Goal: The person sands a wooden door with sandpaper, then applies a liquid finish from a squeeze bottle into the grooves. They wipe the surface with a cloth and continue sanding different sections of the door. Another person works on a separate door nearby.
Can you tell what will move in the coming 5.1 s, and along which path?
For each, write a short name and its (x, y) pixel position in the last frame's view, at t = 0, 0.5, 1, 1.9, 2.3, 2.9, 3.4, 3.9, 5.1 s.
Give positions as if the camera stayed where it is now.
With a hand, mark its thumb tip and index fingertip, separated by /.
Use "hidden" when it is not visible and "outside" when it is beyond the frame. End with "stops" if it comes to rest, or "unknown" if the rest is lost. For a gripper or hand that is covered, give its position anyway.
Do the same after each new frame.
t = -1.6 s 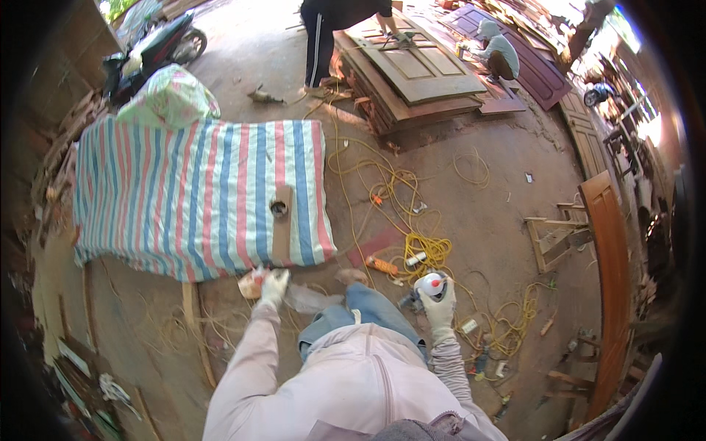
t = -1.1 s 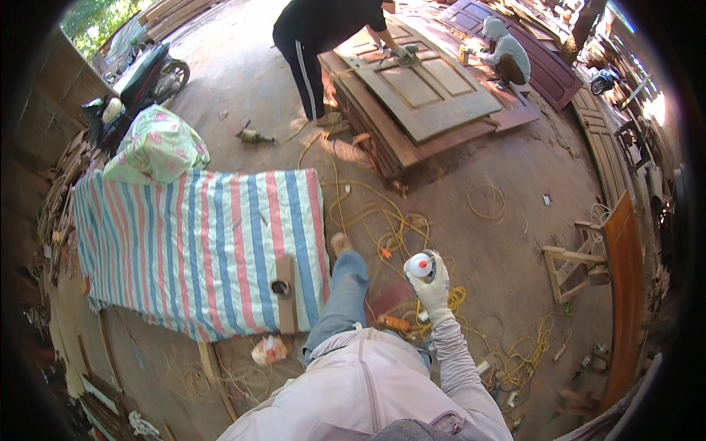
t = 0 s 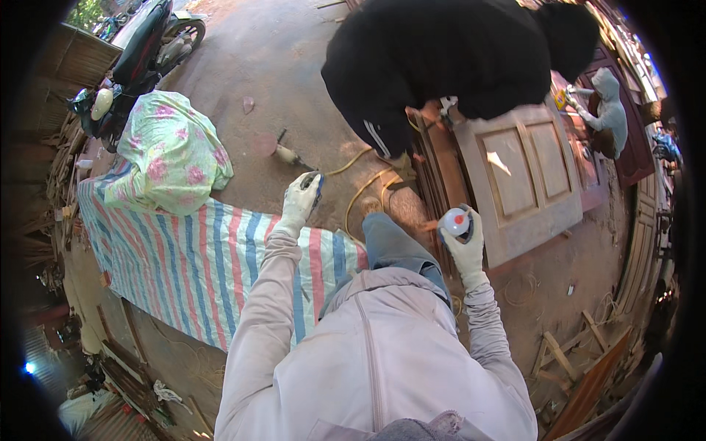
white squeeze bottle with red nozzle: (456, 224) (307, 63) (346, 23) (442, 64) (445, 68) (448, 67) stops
small folded gray sandpaper: (318, 190) hidden hidden (441, 26) stops
left hand: (316, 178)/(316, 175) (269, 227)/(268, 236) (230, 12)/(231, 18) (442, 27)/(440, 25) stops
right hand: (439, 231)/(461, 206) (297, 75)/(310, 51) (334, 23)/(356, 21) (438, 59)/(449, 69) (443, 63)/(452, 74) (445, 63)/(456, 75) stops

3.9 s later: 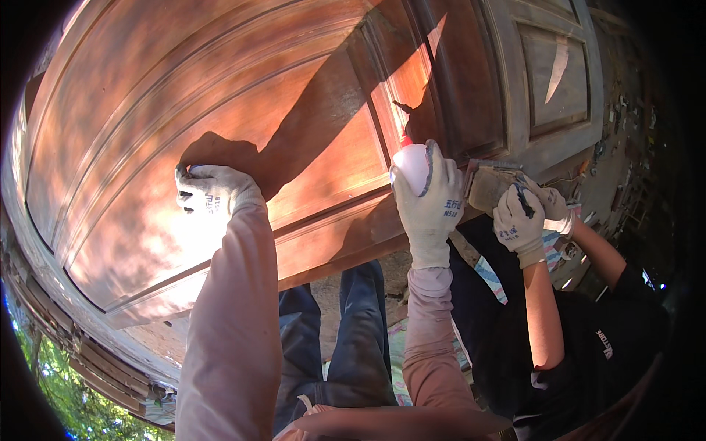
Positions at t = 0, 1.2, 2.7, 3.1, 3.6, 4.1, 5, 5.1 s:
small folded gray sandpaper: (184, 170) (183, 169) hidden hidden outside hidden outside outside

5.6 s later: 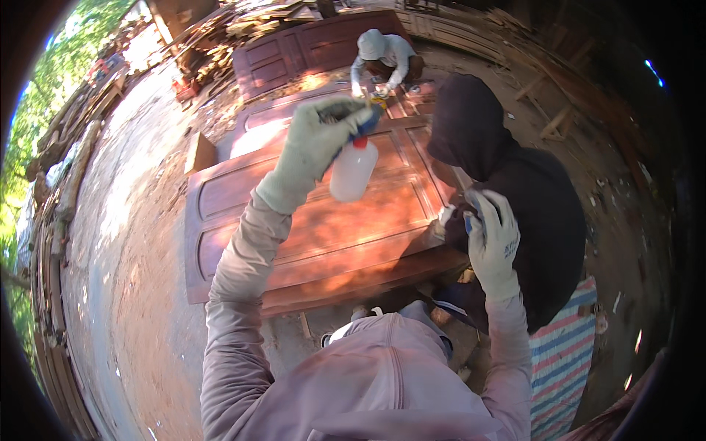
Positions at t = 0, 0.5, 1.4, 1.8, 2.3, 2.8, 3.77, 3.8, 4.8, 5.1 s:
small folded gray sandpaper: (471, 201) (485, 285) (483, 391) (481, 398) (511, 397) (525, 402) (514, 391) (513, 392) (497, 378) (506, 381)
left hand: (367, 115)/(369, 109) (439, 259)/(444, 252) (475, 393)/(491, 391) (469, 395)/(479, 399) (500, 400)/(512, 396) (516, 407)/(525, 399) (507, 384)/(514, 379) (505, 385)/(511, 380) (491, 381)/(496, 372) (499, 378)/(505, 371)
right hand: (472, 212)/(473, 196) (466, 263)/(471, 253) (492, 397)/(483, 398) (483, 402)/(471, 407) (507, 406)/(511, 405) (524, 413)/(531, 406) (515, 390)/(515, 390) (512, 392)/(512, 393) (499, 384)/(504, 384) (508, 381)/(509, 379)

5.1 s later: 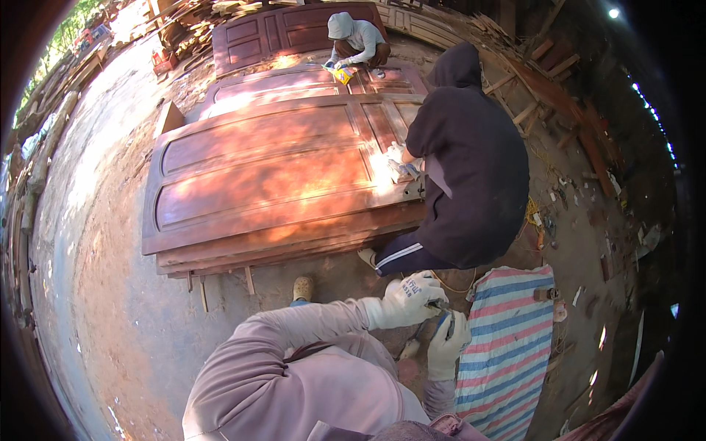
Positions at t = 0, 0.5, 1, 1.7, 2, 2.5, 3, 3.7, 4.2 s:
white squeeze bottle with red nozzle: hidden hidden (399, 288) (394, 293) (397, 304) (402, 323) (407, 344) (423, 348) (420, 329)
small folded gray sandpaper: (446, 316) (426, 325) (432, 347) (440, 338) (430, 333) (447, 330) (451, 338) (449, 307) (443, 303)
left hand: (437, 312)/(442, 303) (406, 323)/(422, 318) (413, 339)/(413, 333) (413, 338)/(419, 331) (414, 342)/(417, 330) (425, 336)/(435, 322) (432, 341)/(440, 327) (444, 319)/(447, 311) (444, 306)/(438, 309)
right hand: (448, 315)/(448, 315) (427, 333)/(431, 328) (428, 346)/(428, 345) (439, 340)/(441, 330) (432, 345)/(436, 326) (440, 337)/(450, 327) (445, 343)/(454, 336) (423, 355)/(412, 324) (406, 337)/(418, 308)

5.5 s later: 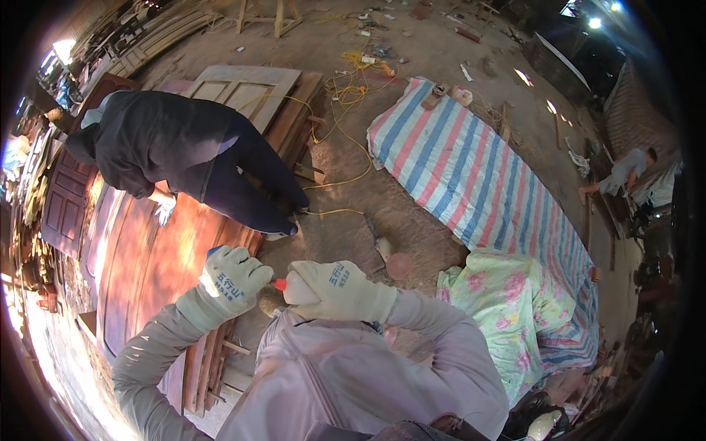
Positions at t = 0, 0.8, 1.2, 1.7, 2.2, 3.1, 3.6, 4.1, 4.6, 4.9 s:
white squeeze bottle with red nozzle: (300, 289) (319, 249) (337, 238) (298, 247) (223, 248) (211, 198) (207, 180) (212, 183) stops
small folded gray sandpaper: hidden (277, 239) (279, 247) (243, 309) (195, 315) (170, 250) stops
left hand: (259, 281)/(265, 278) (269, 233)/(276, 231) (281, 249)/(286, 241) (249, 305)/(250, 299) (192, 311)/(193, 309) (172, 252)/(170, 248) stops
right hand: (296, 308)/(294, 276) (313, 261)/(323, 224) (324, 259)/(339, 218) (290, 268)/(290, 230) (220, 262)/(219, 237) (173, 220)/(171, 227) (202, 183)/(206, 170) (206, 186)/(214, 174) (208, 193)/(216, 180) (209, 192)/(216, 181)

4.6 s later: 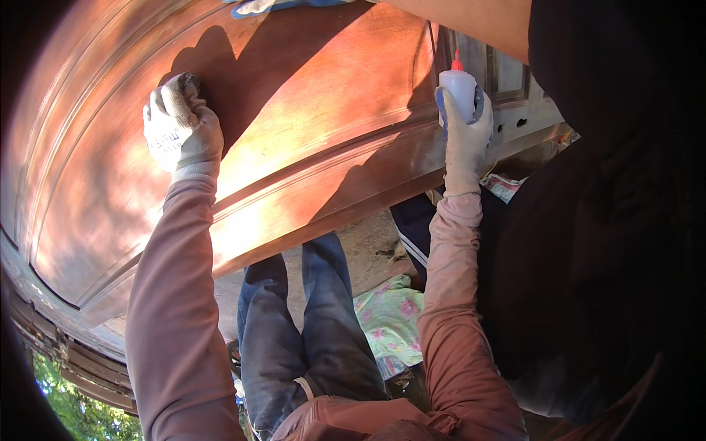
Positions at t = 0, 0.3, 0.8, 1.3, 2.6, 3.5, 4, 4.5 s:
white squeeze bottle with red nozzle: (458, 93) (458, 91) (461, 93) (462, 75) (464, 71) (472, 67) (471, 87) (466, 91)
right hand: (441, 89)/(471, 87) (443, 88)/(468, 85) (447, 88)/(469, 88) (449, 70)/(472, 70) (452, 68)/(474, 66) (459, 67)/(480, 59) (461, 84)/(484, 77) (454, 88)/(478, 81)

